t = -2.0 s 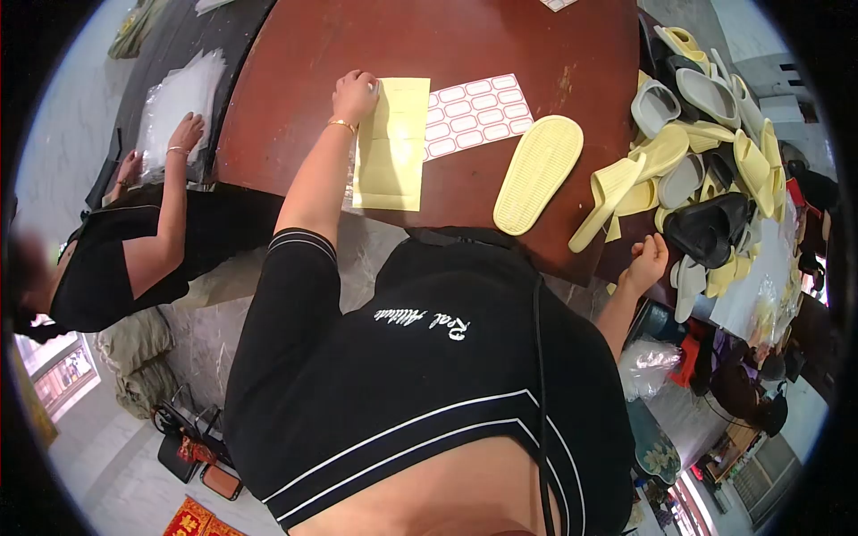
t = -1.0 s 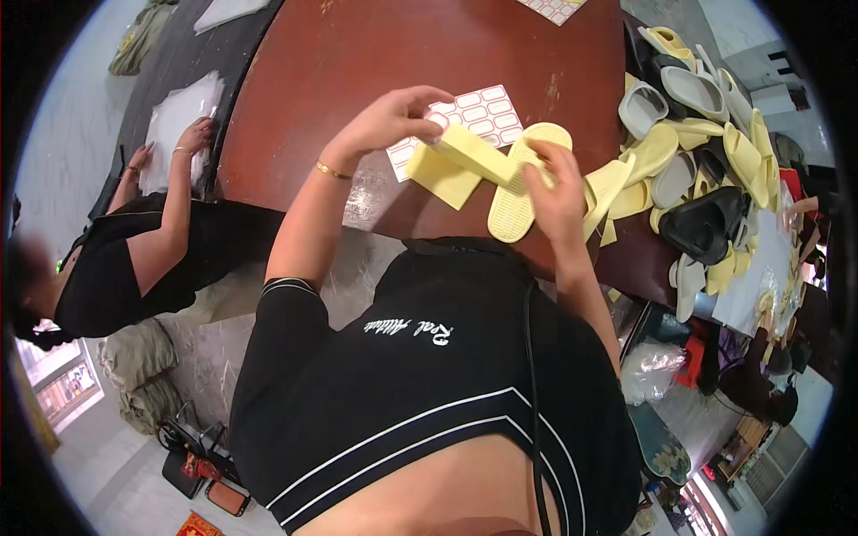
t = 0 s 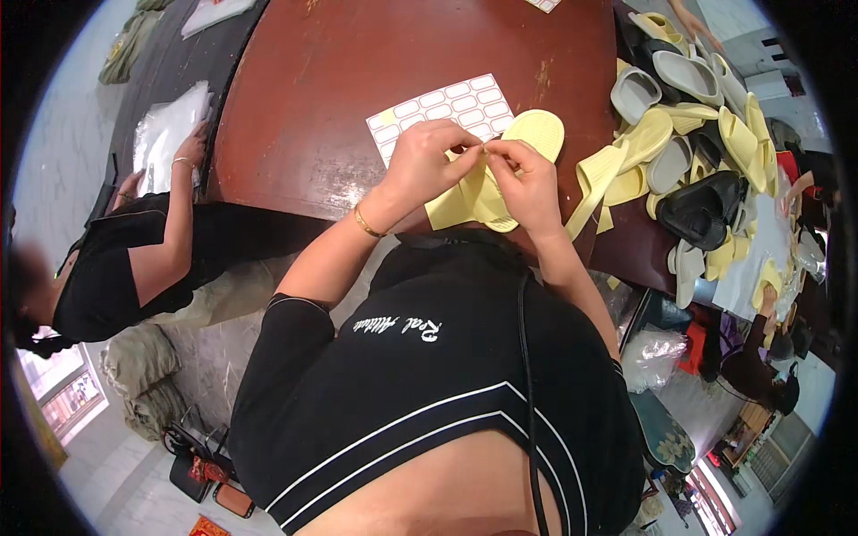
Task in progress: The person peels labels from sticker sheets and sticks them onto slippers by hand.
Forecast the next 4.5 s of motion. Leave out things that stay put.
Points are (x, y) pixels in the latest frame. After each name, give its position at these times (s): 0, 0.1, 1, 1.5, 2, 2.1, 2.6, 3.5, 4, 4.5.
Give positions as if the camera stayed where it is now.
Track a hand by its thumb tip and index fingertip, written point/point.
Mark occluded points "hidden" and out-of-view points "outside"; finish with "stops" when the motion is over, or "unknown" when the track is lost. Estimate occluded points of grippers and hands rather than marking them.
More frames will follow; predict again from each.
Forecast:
yellow sticker backing sheet: (465, 196) (464, 196) (460, 193) (450, 204) (447, 201) (444, 204) (378, 145) (398, 145) stops
small red-bordered white label: hidden hidden (501, 142) (478, 176) (506, 152) (508, 148) (549, 151) (501, 168) (507, 213) (506, 207)
left hand: (475, 149)/(472, 144) (470, 145)/(469, 141) (492, 154)/(489, 151) (489, 145)/(486, 165) (486, 144)/(487, 150) (491, 163)/(489, 160) (389, 108)/(384, 105) (494, 174)/(489, 177) (490, 206)/(489, 197) (489, 207)/(498, 196)
right hand: (493, 157)/(488, 147) (495, 158)/(490, 151) (510, 149)/(516, 149) (496, 171)/(500, 166) (509, 158)/(516, 158) (513, 155)/(517, 155) (554, 161)/(552, 159) (515, 203)/(514, 188) (511, 219)/(511, 221) (513, 213)/(509, 227)

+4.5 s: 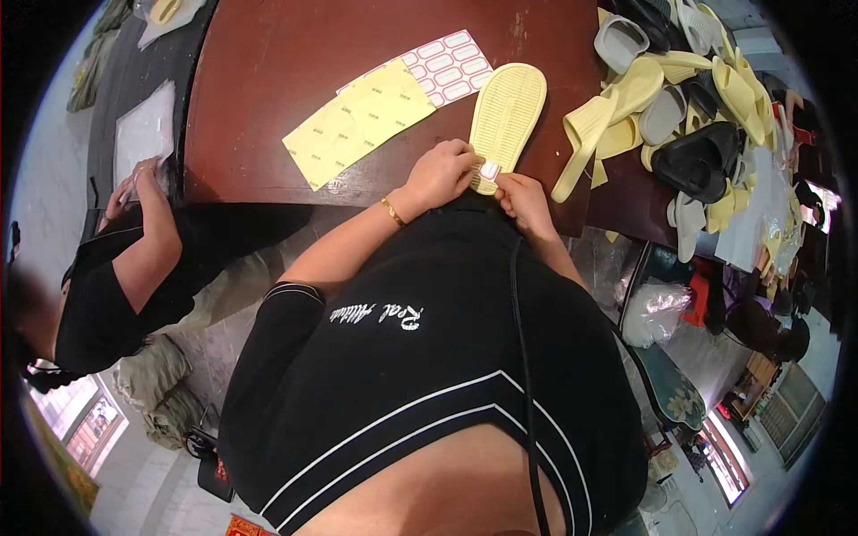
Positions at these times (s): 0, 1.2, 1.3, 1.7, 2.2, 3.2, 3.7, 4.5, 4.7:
yellow sticker backing sheet: (358, 123) (358, 123) (358, 123) (358, 123) (358, 123) (358, 123) (358, 123) (386, 92) (393, 113)
small red-bordered white label: (489, 170) (493, 167) (495, 169) (499, 173) (489, 170) (352, 136) (243, 124) stops
yellow slipper: (505, 126) (505, 126) (505, 126) (508, 127) (508, 125) (248, 97) (223, 119) stops
yellow slipper: (583, 139) (583, 139) (583, 139) (586, 143) (590, 144) (323, 80) (267, 61) stops
left hand: (471, 172)/(480, 160) (478, 179)/(485, 169) (478, 179)/(487, 168) (483, 161)/(482, 138) (499, 155)/(475, 123) (316, 106)/(311, 96) (306, 93)/(267, 96) (361, 83)/(370, 74) (372, 100)/(371, 88)
right hand: (498, 176)/(496, 190) (506, 180)/(502, 176) (514, 180)/(510, 174) (572, 166)/(597, 159) (577, 168)/(590, 157) (461, 137)/(464, 118) (530, 160)/(528, 152) (526, 162)/(523, 156) (535, 160)/(532, 154)

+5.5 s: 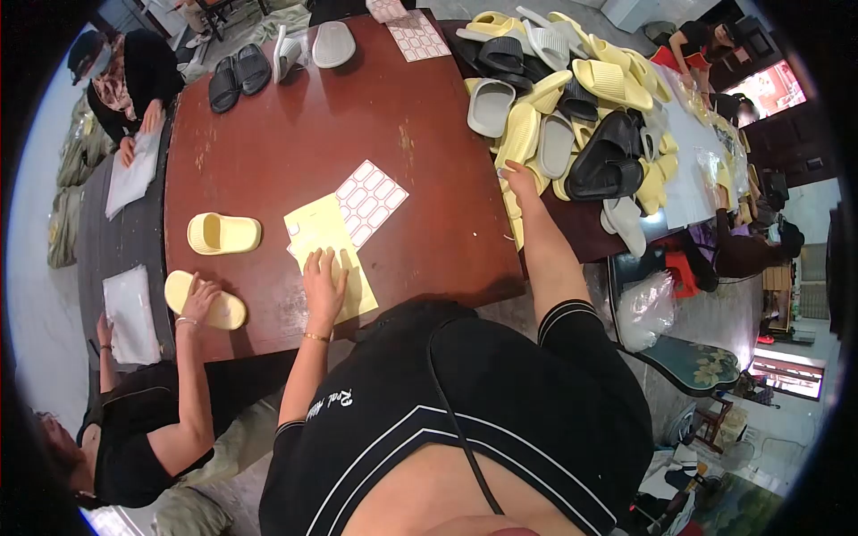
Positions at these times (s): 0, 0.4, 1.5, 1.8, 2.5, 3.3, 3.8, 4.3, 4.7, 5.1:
yellow slipper: (519, 137) (547, 158) (500, 187) (463, 221) (457, 216) (412, 200) (405, 226) (404, 230) (408, 242) (408, 237)
yellow slipper: (523, 188) (523, 188) (451, 212) (414, 204) (414, 208) (437, 200) (465, 233) (466, 222) (459, 231) (457, 234)
left hand: (343, 272)/(331, 251) (364, 263)/(354, 245) (418, 261)/(408, 234) (416, 267)/(394, 232) (420, 249)/(396, 225) (435, 261)/(429, 232) (463, 293)/(470, 259) (391, 238)/(370, 220) (388, 243)/(373, 224) (411, 244)/(404, 236)
right hand: (503, 172)/(507, 161) (564, 177)/(561, 168) (528, 223)/(524, 215) (472, 258)/(467, 252) (457, 250)/(477, 225) (447, 229)/(426, 231) (465, 249)/(461, 242) (470, 238)/(471, 224) (467, 248)/(468, 237) (468, 251)/(475, 232)

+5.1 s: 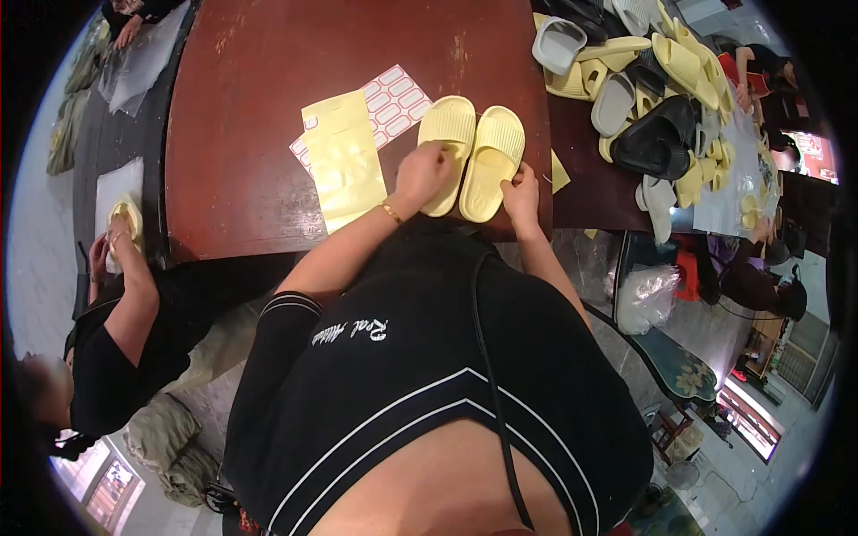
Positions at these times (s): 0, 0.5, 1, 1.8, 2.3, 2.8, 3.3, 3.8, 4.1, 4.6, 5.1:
yellow slipper: (445, 150) (444, 147) (478, 112) (452, 127) (317, 141) (219, 168) (224, 175) stops
yellow slipper: (491, 162) (491, 162) (411, 108) (382, 127) (245, 137) (263, 160) stops
black slipper: (649, 135) (649, 135) (649, 135) (649, 135) (649, 135) (649, 135) (649, 135) (650, 131) (649, 130) (651, 136) (589, 127)
black slipper: (657, 159) (657, 159) (657, 159) (657, 159) (657, 159) (657, 159) (657, 159) (666, 160) (667, 158) (676, 158) (618, 131)
left hand: (450, 157)/(443, 147) (477, 157)/(459, 157) (418, 108)/(448, 106) (389, 135)/(425, 129) (240, 136)/(236, 133) (239, 124)/(233, 117) unknown
right hand: (503, 182)/(515, 165) (506, 184)/(516, 164) (524, 170)/(520, 158) (467, 187)/(461, 177) (499, 189)/(505, 175) (498, 197)/(503, 183) (538, 174)/(538, 167) (646, 146)/(649, 141) (654, 131)/(658, 131) (664, 140)/(669, 141) (602, 163)/(606, 150)

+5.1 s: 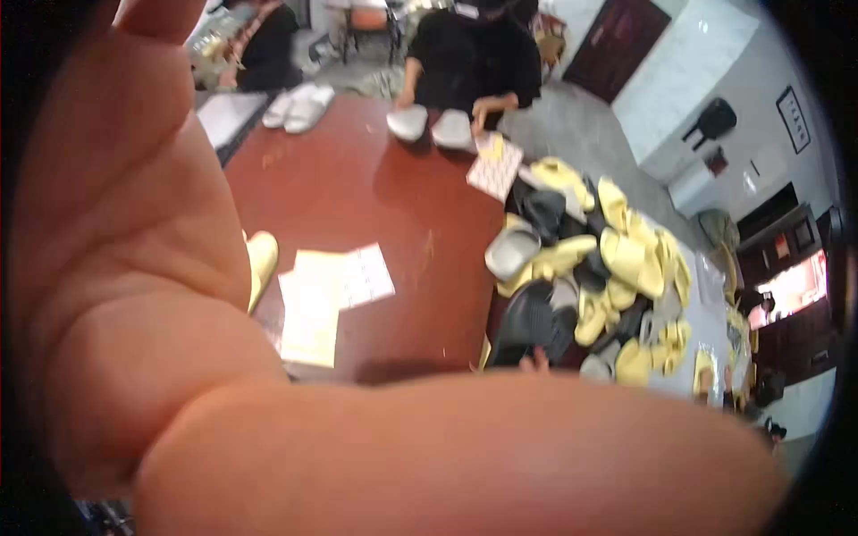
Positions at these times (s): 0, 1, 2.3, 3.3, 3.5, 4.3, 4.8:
black slipper: (523, 324) (458, 311) (400, 317) (417, 278) stops
black slipper: (555, 328) (423, 325) (411, 321) (377, 330) (377, 332) (380, 332) (393, 330)
left hand: outside (386, 327)/(380, 313) (396, 338)/(392, 318) (312, 290)/(295, 280) (312, 289)/(296, 279) (311, 282)/(290, 275) (307, 278)/(300, 272)
right hand: (523, 357)/(533, 346) (462, 316)/(453, 309) (441, 345)/(449, 321) (422, 360)/(436, 333) (426, 355)/(437, 331) (432, 352)/(436, 334) (432, 352)/(437, 336)

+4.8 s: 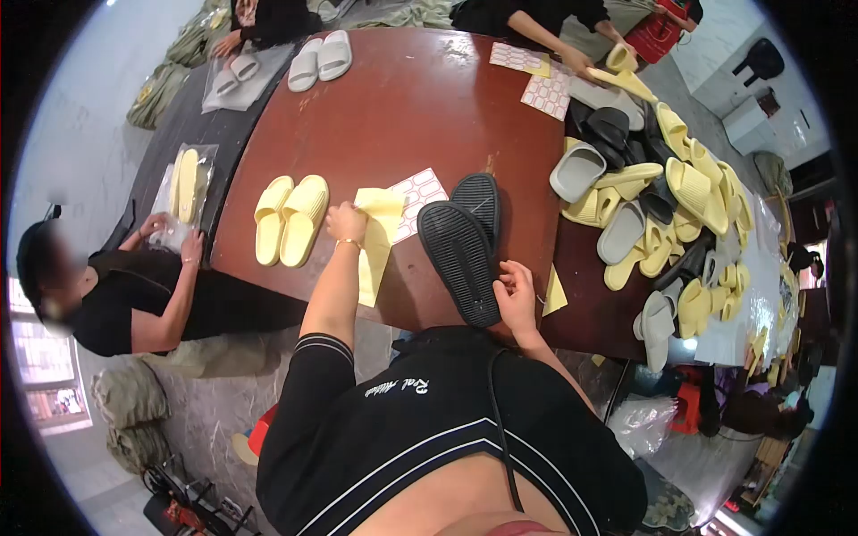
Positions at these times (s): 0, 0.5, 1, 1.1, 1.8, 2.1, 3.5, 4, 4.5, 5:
yellow sticker backing sheet: (377, 241) (378, 243) (454, 250) (469, 255) (511, 282) (506, 286) (578, 290) stops
left hand: (360, 213)/(353, 208) (361, 215)/(354, 209) (416, 251)/(419, 221) (436, 259)/(444, 232) (481, 280)/(499, 262) (490, 281)/(490, 269) (472, 268)/(474, 270) (473, 265)/(473, 266) (484, 266)/(482, 265) (486, 271)/(481, 269)
right hand: (498, 283)/(503, 265) (506, 278)/(511, 260) (507, 246)/(500, 222) (506, 250)/(494, 228) (505, 283)/(495, 269) (501, 281)/(492, 268) (608, 284)/(608, 278) (593, 257)/(600, 248) (486, 283)/(497, 268) (494, 274)/(498, 267)

